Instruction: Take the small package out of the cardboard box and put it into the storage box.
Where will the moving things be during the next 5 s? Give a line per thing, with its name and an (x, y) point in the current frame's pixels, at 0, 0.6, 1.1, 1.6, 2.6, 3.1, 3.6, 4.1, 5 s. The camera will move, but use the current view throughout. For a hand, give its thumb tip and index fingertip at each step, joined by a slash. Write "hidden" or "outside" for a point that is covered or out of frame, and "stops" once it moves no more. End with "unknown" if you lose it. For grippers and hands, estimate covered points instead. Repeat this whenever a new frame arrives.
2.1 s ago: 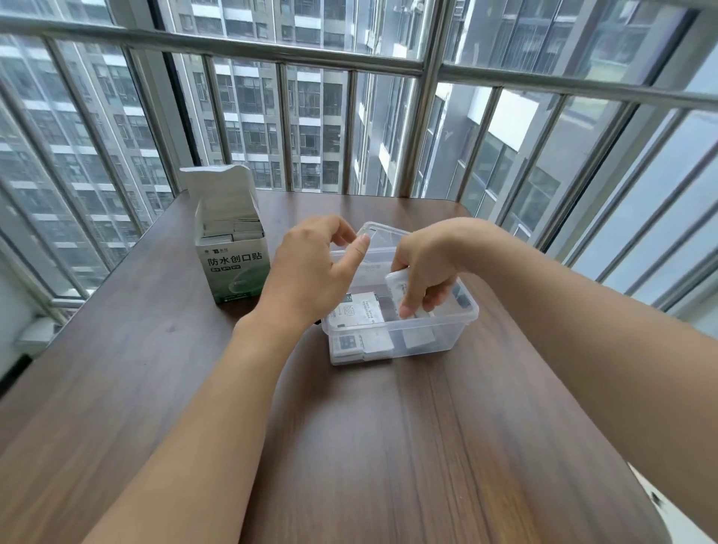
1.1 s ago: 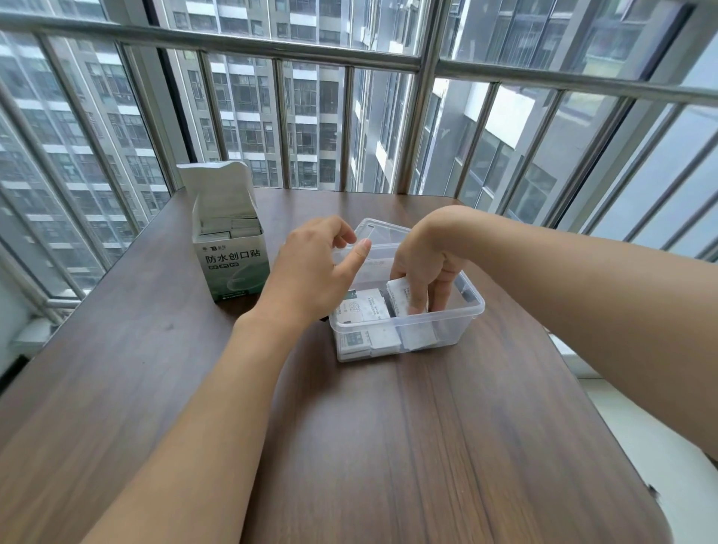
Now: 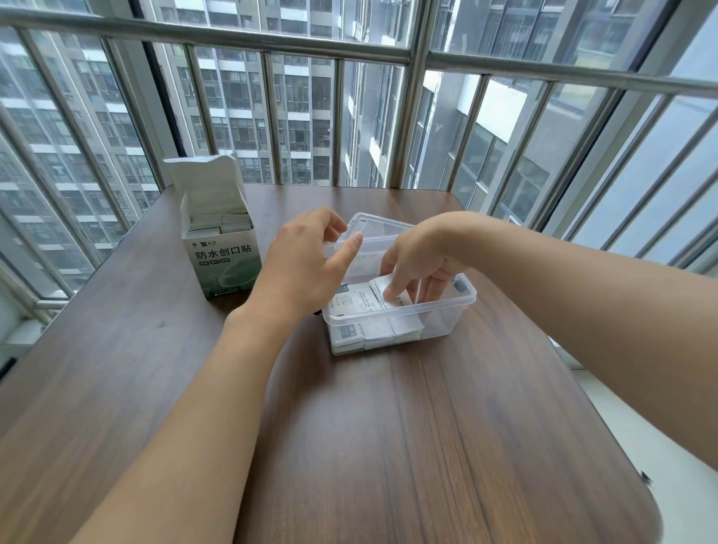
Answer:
left hand: (357, 231)/(344, 230) (357, 232)/(344, 230) (357, 232)/(344, 230) (356, 231)/(343, 230) (334, 205)/(336, 221) (335, 205)/(335, 224) (220, 166)/(227, 155) (206, 213)/(209, 212) (201, 235)/(208, 227)
right hand: (391, 297)/(385, 283) (377, 302)/(402, 285) (374, 284)/(397, 279) (379, 301)/(396, 291) (329, 278)/(354, 282) (338, 280)/(349, 277) (275, 190)/(258, 186) (224, 198)/(212, 208) (230, 218)/(233, 217)

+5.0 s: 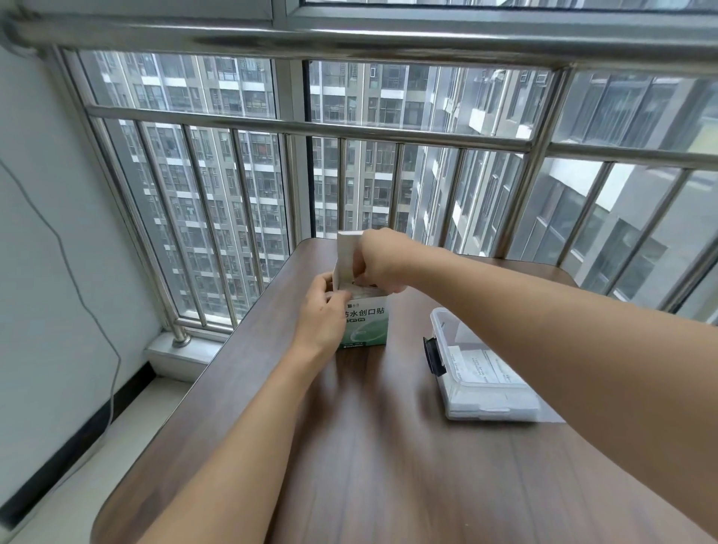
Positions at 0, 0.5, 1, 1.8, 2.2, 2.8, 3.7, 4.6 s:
stack of green-and-white bandage packets: hidden hidden hidden (382, 274) (395, 241) (397, 299) (499, 349) (570, 389)
bunch of white bandage packets: hidden hidden hidden (359, 266) (369, 229) (376, 267) (429, 354) (494, 363)
left hand: (349, 291)/(352, 283) (347, 293)/(353, 282) (349, 289)/(354, 284) (357, 283)/(341, 271) (391, 234)/(366, 207) (396, 269)/(390, 272) (443, 332)/(479, 332) (527, 362)/(536, 355)
right hand: (368, 278)/(369, 276) (360, 282)/(357, 285) (372, 282)/(372, 282) (376, 243)/(381, 246) (391, 207)/(390, 212) (398, 259)/(399, 265) (489, 324)/(493, 290) (534, 367)/(542, 335)

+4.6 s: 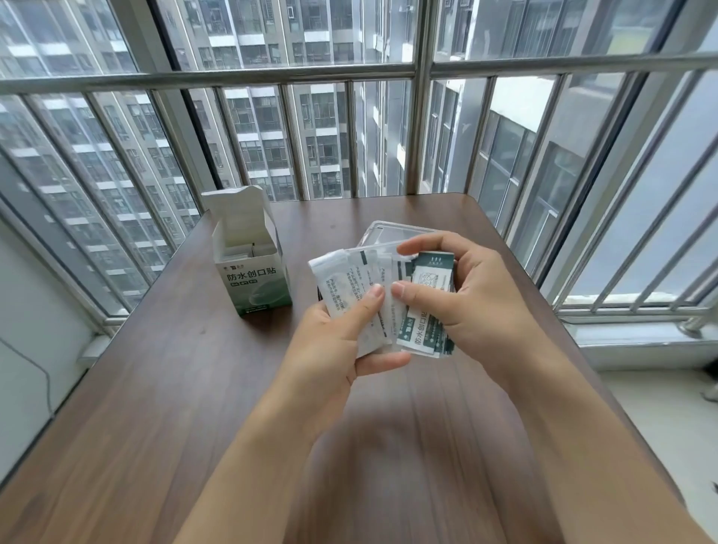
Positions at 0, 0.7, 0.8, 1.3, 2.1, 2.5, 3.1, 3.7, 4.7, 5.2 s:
stack of green-and-white bandage packets: (427, 303) (417, 290) (417, 295) (429, 277) (416, 271) (417, 279) (435, 294) (431, 265) (368, 219) (382, 217)
bunch of white bandage packets: (357, 294) (363, 289) (363, 286) (381, 301) (381, 270) (392, 276) (402, 289) (404, 297) (323, 221) (346, 220)
left hand: (383, 287)/(397, 279) (382, 249)/(414, 267) (401, 271)/(410, 272) (383, 257)/(419, 271) (433, 315)/(438, 265) (428, 345)/(455, 272) (424, 280)/(441, 263) (416, 271)/(441, 258) (331, 200)/(361, 217) (347, 205)/(394, 222)
right hand: (394, 289)/(401, 258) (391, 272)/(400, 241) (391, 279)/(398, 245) (404, 248)/(419, 226) (383, 273)/(408, 217) (361, 285)/(381, 240) (418, 254)/(424, 227) (415, 216)/(410, 190) (339, 191)/(349, 191) (369, 196)/(374, 190)

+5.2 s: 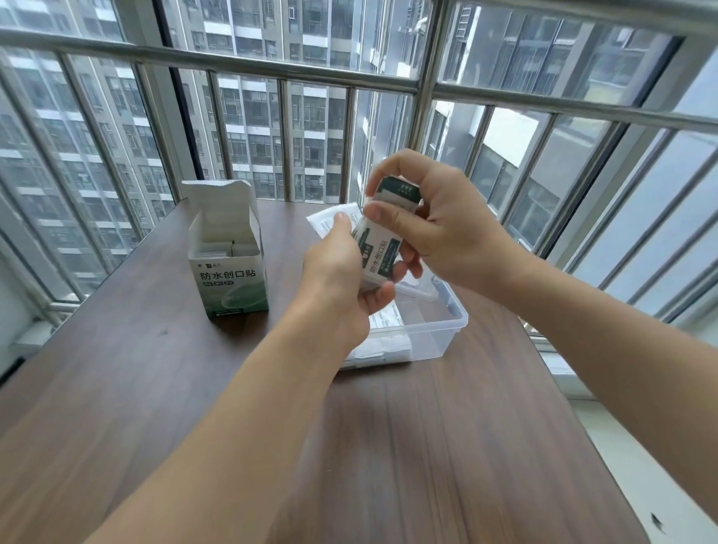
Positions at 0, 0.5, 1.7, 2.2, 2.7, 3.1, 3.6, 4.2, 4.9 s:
stack of green-and-white bandage packets: (384, 232) (392, 232) (430, 316) (431, 322) stops
bunch of white bandage packets: (339, 229) (343, 221) (312, 251) (313, 254) (316, 255) (303, 255) (308, 249) (317, 263) (354, 262)
left hand: (343, 213)/(389, 237) (353, 213)/(365, 223) (320, 247)/(314, 242) (320, 254)/(314, 251) (322, 256)/(319, 250) (318, 249)/(312, 255) (340, 287)/(332, 262) (319, 244)/(353, 243) (330, 239)/(354, 244)
right hand: (369, 207)/(375, 201) (391, 227)/(385, 229) (420, 309)/(409, 291) (424, 320)/(425, 298) (451, 321)/(412, 298) (426, 308)/(397, 274) (302, 239)/(313, 215) (325, 222)/(319, 224) (361, 239)/(353, 239)

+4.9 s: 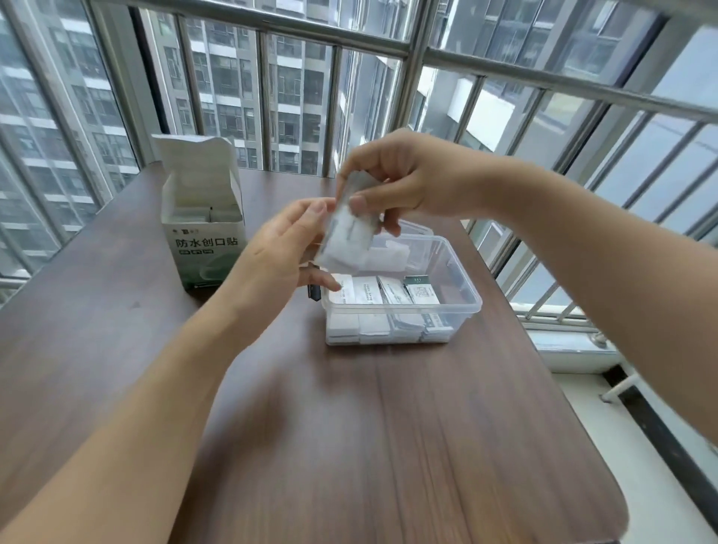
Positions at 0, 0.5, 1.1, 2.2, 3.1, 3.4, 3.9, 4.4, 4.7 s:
bunch of white bandage packets: (350, 228) (434, 278) (427, 295) (436, 301) stops
left hand: (323, 203)/(347, 211) (376, 297)/(360, 275) (386, 338)/(337, 317) (384, 339)/(335, 317) (382, 332)/(358, 309) stops
right hand: (355, 206)/(346, 206) (417, 272)/(411, 270) (413, 299)/(401, 269) (394, 315)/(399, 289) (383, 292)/(378, 264) (384, 307)/(391, 284) (408, 303)/(380, 272) (388, 301)/(378, 269) (403, 303)/(375, 269)

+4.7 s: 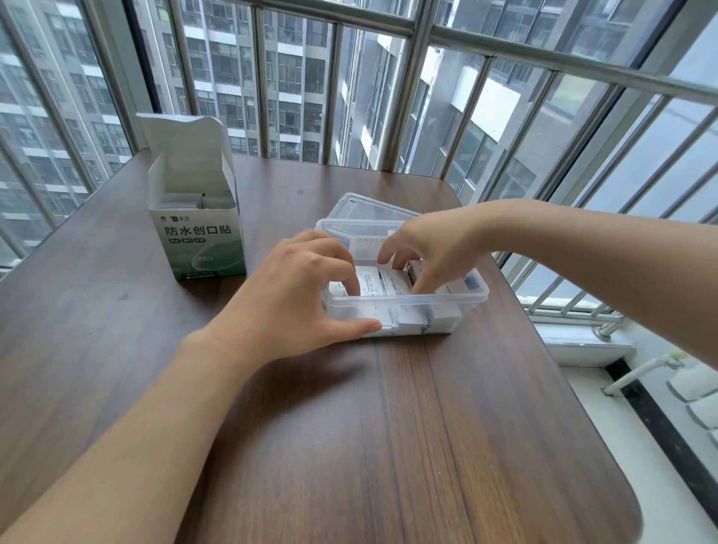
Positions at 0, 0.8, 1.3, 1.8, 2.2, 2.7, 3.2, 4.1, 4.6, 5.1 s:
bunch of white bandage packets: (439, 293) (434, 293) (434, 296) (421, 290) (413, 286) (423, 274) (410, 260) (403, 287) (401, 292) (408, 284)
left hand: (383, 325)/(358, 301) (382, 323)/(363, 286) (380, 325)/(367, 274) stops
right hand: (406, 295)/(376, 259) (409, 275)/(382, 256) (411, 288)/(373, 262) (394, 294)/(379, 266) (424, 302)/(411, 274) (427, 286)/(404, 255) (420, 246)/(397, 244) (387, 269)/(377, 267) (377, 285)/(392, 273) (397, 295)/(415, 272)

